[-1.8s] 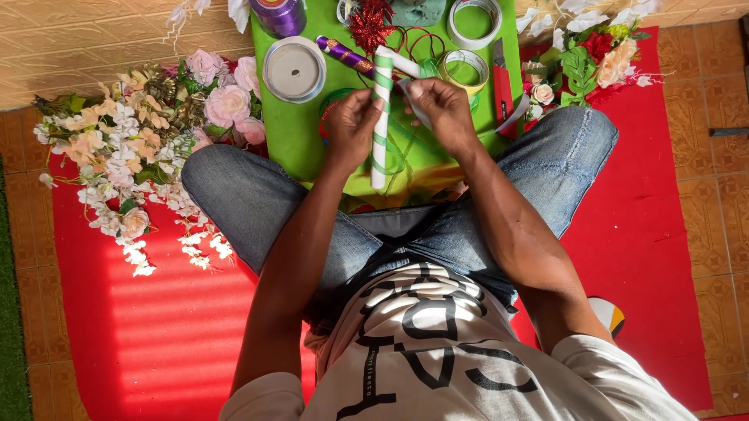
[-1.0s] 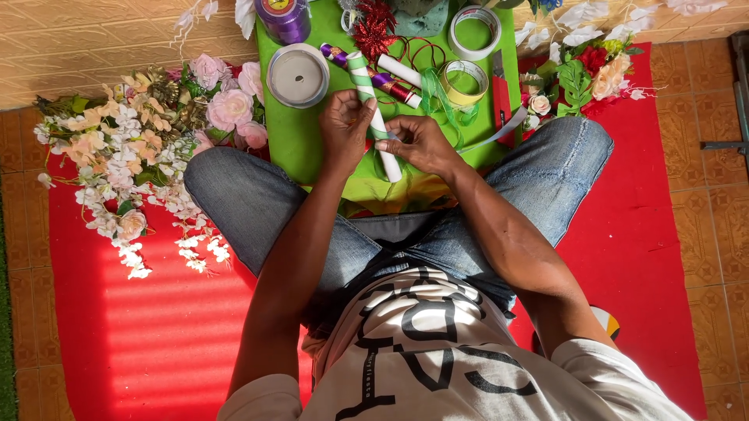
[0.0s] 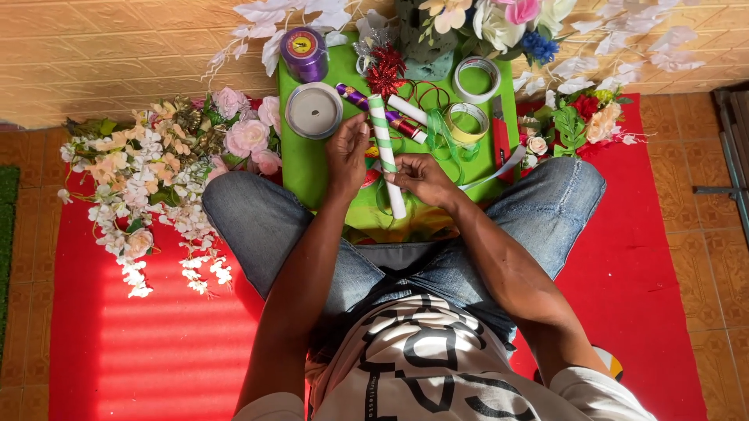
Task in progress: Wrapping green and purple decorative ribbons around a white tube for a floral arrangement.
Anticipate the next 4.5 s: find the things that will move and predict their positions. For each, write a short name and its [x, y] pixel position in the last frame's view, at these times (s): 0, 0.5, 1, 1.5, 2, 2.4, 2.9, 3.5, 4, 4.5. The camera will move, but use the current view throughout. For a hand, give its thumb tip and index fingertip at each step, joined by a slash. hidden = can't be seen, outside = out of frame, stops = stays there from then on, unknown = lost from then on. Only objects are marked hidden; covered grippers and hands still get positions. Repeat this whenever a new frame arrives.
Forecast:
white tube with green spiral: [386, 157] [382, 164] [382, 167] [383, 174] [380, 174] [382, 176] [382, 176] [384, 178] stops
silvery white ribbon strip: [482, 179] [478, 181] [420, 132] [410, 138] [409, 135] [410, 137] [413, 141] [411, 144] [421, 146] [422, 148]
thin green ribbon: [385, 181] [381, 187] [400, 183] [401, 183] [400, 186] [400, 190] stops
left hand: [364, 129]/[366, 117] [379, 137]/[373, 122] [397, 150]/[383, 127] [400, 152]/[391, 131] [394, 147]/[395, 127] [396, 150]/[393, 123] [392, 148]/[396, 125] [387, 147]/[400, 134] [386, 148]/[401, 136] [387, 147]/[396, 140]
right hand: [387, 179]/[386, 175] [383, 187]/[382, 182] [421, 141]/[423, 130] [421, 144]/[419, 146] [421, 140]/[420, 146] [418, 143]/[419, 148] [416, 146]/[417, 153] stops

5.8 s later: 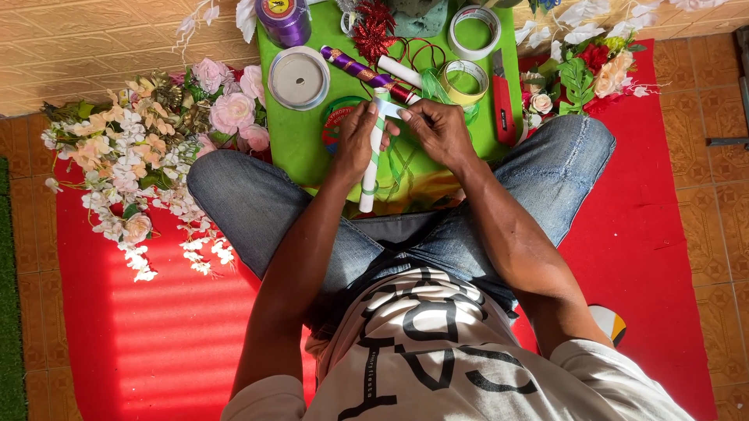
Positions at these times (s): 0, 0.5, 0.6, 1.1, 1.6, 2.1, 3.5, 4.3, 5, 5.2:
white tube with green spiral: [373, 150] [369, 149] [369, 149] [371, 152] [369, 150] [376, 155] [383, 161] [416, 137] [437, 123] [437, 124]
silvery white ribbon strip: [394, 111] [394, 108] [394, 109] [398, 107] [410, 116] [477, 134] [480, 144] [457, 108] [493, 125] [493, 124]
thin green ribbon: [396, 164] [396, 162] [396, 162] [396, 163] [395, 163] [397, 168] [398, 175] [430, 170] [428, 164] [421, 162]
left hand: [372, 106]/[386, 114] [366, 102]/[380, 110] [367, 102]/[380, 110] [368, 104]/[386, 117] [369, 103]/[383, 114] [383, 112]/[393, 124] [389, 117]/[403, 128] [389, 118]/[398, 135] [407, 148]/[372, 106] [388, 137]/[369, 107]
right hand: [405, 113]/[406, 123] [412, 110]/[414, 119] [412, 110]/[415, 118] [416, 106]/[417, 114] [403, 113]/[405, 93] [393, 121]/[397, 106] [392, 125]/[390, 119] [424, 104]/[429, 96] [470, 105]/[476, 94] [474, 104]/[482, 95]

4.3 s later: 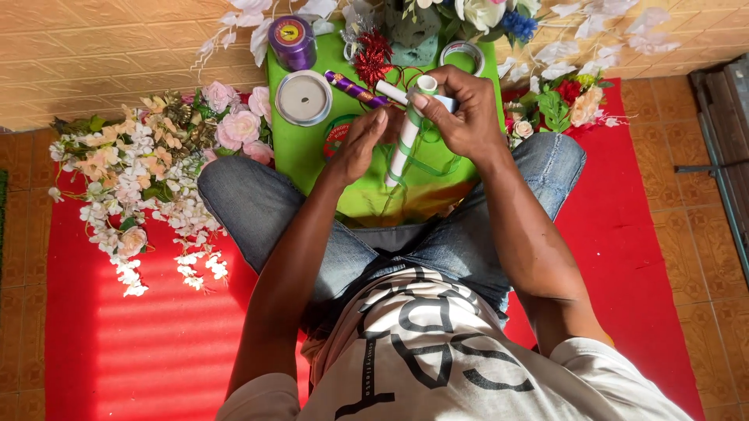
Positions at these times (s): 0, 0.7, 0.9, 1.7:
white tube with green spiral: [408, 131] [427, 114] [427, 117] [417, 126]
silvery white ribbon strip: [445, 104] [476, 115] [477, 116] [470, 117]
left hand: [383, 116]/[392, 134] [400, 151]/[367, 114] [382, 142]/[365, 115] [363, 135]/[357, 120]
right hand: [415, 101]/[420, 95] [455, 97]/[461, 88] [459, 99]/[466, 90] [448, 104]/[453, 94]

